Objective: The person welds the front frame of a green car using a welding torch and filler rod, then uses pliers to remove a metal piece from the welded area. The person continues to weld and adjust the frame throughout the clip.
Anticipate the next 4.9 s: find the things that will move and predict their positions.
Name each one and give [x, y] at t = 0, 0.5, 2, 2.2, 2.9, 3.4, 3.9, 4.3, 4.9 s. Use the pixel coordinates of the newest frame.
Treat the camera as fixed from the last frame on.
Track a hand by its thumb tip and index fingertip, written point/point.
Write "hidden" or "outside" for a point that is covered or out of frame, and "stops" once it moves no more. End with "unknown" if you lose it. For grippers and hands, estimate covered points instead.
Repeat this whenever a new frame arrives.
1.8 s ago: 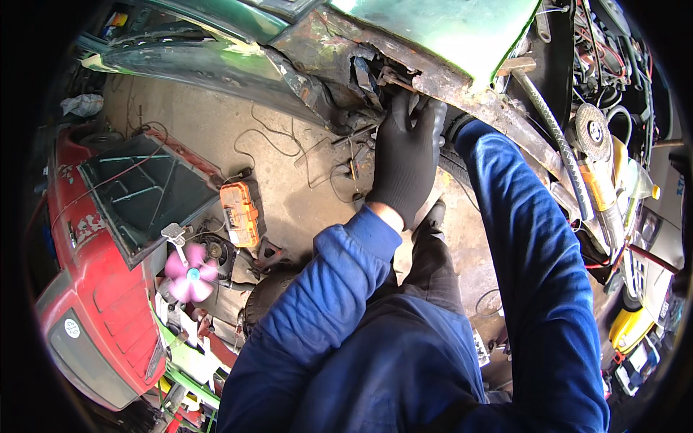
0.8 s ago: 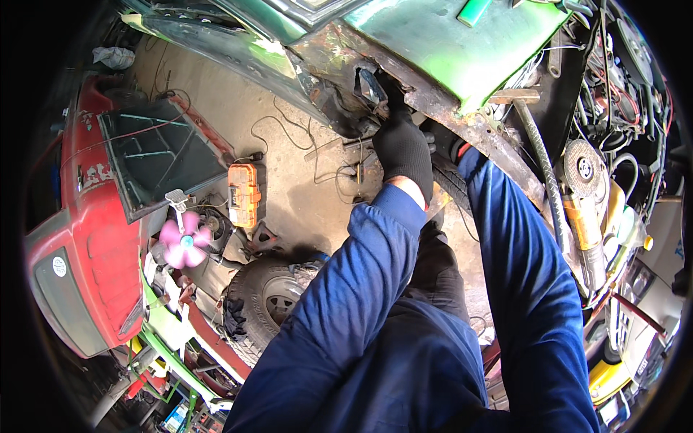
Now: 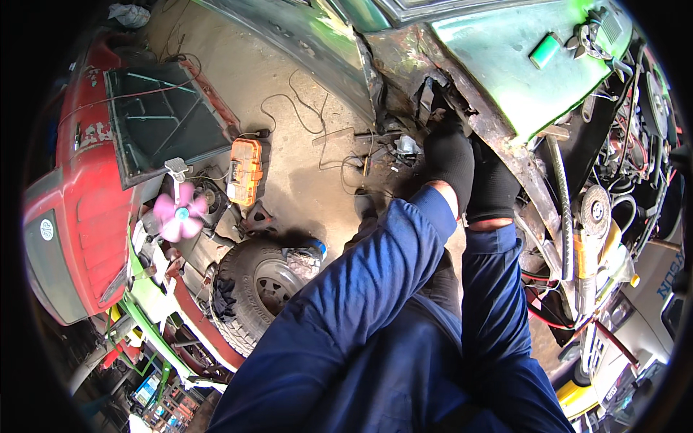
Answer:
rusty metal locking pliers: [437, 116] hidden [452, 145] [446, 144] [427, 141] [435, 147] [458, 148] [463, 148] [448, 132]
left hand: [453, 129]/[456, 132] [454, 128]/[455, 125] [443, 120]/[449, 123] [435, 123]/[439, 123] [426, 124]/[429, 121] [432, 139]/[441, 136] [449, 128]/[456, 133] [457, 132]/[466, 140] [455, 145]/[449, 145]
right hand: [466, 143]/[474, 131] [469, 145]/[481, 133] [450, 136]/[457, 124] [443, 123]/[451, 116] [435, 117]/[437, 120] [432, 123]/[438, 120] [447, 128]/[462, 121] [456, 129]/[473, 117] [451, 130]/[463, 118]

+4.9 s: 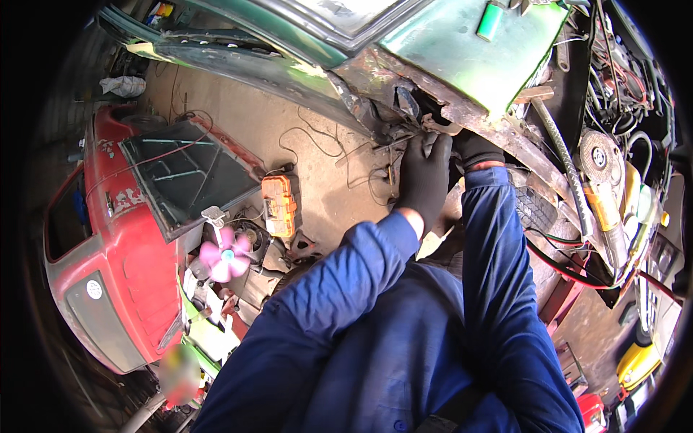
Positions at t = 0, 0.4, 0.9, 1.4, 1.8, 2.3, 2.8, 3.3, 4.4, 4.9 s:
left hand: [447, 137]/[445, 137] [460, 154]/[463, 135] [460, 131]/[455, 120] [464, 124]/[457, 113] [453, 127]/[449, 115] [437, 129]/[435, 117] [441, 134]/[440, 122] [462, 124]/[463, 110] [465, 131]/[463, 133] [468, 130]/[463, 133]
right hand: [450, 121]/[458, 107] [440, 120]/[446, 109] [440, 120]/[445, 111] [440, 120]/[446, 112] [432, 114]/[437, 108] [431, 111]/[433, 108] [443, 122]/[448, 112] [451, 124]/[458, 109] [454, 149]/[467, 126] [472, 145]/[477, 124]

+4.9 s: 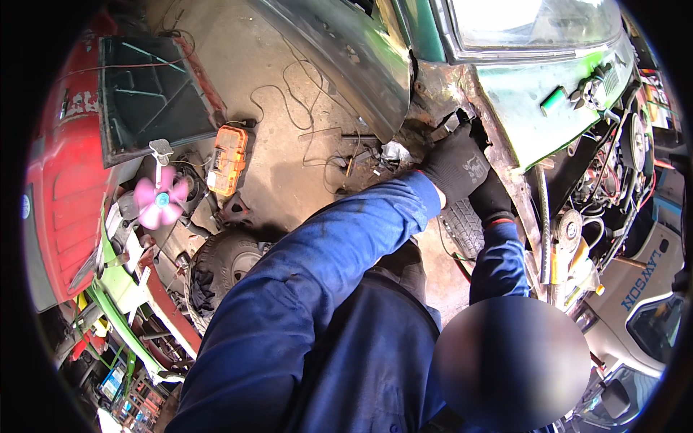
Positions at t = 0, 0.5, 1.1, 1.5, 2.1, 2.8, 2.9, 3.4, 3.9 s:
rusty metal locking pliers: hidden hidden [471, 148] [473, 147] [463, 140] [457, 136] [455, 136] [451, 135] [448, 140]
left hand: [474, 164]/[466, 164] [483, 193]/[485, 184] [382, 218]/[388, 205] [448, 180]/[443, 162] [473, 150]/[472, 162] [468, 141]/[474, 154] [466, 141]/[472, 154] [460, 138]/[464, 152] [458, 146]/[461, 154]
right hand: [462, 175]/[471, 158] [456, 161]/[462, 135] [455, 164]/[462, 130] [456, 163]/[469, 128] [464, 164]/[473, 130] [479, 190]/[486, 169] [480, 192]/[487, 173] [466, 184]/[475, 169] [458, 178]/[467, 166]

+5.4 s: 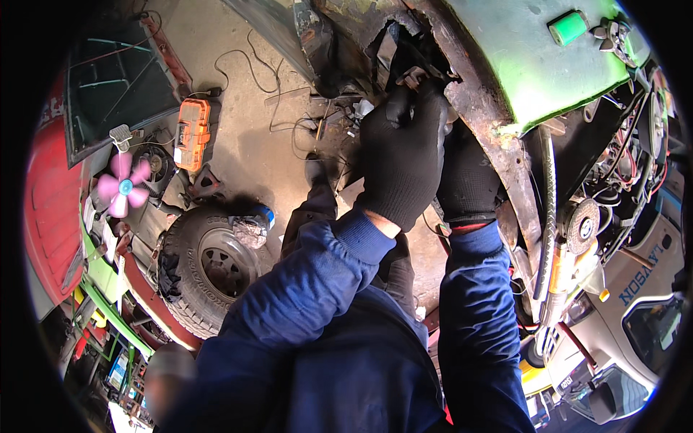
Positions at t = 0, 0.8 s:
rusty metal locking pliers: [415, 76] [432, 76]
left hand: [438, 103]/[435, 99] [444, 96]/[436, 117]

